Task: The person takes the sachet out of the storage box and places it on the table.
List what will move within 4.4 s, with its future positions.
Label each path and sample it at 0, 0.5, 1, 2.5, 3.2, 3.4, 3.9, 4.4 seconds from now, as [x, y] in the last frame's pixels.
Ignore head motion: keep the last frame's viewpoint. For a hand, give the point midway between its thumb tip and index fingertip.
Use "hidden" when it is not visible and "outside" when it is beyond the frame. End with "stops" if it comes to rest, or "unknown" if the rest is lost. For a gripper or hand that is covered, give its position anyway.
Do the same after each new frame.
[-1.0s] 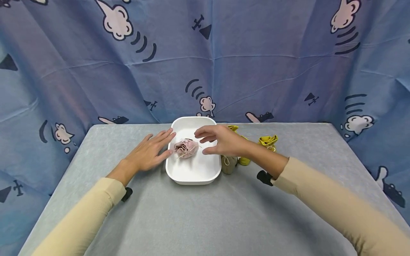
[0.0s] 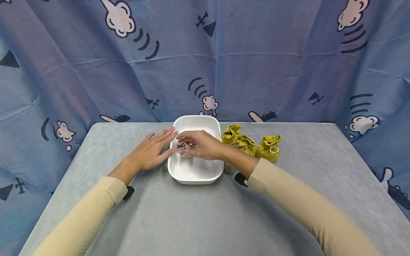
pink drawstring sachet: [187, 148] [186, 149] [186, 149] [202, 151] [223, 151] [230, 153] [247, 159] [253, 166]
right hand: [189, 147] [188, 149] [188, 149] [204, 143] [229, 139] [237, 141] [255, 146] [260, 155]

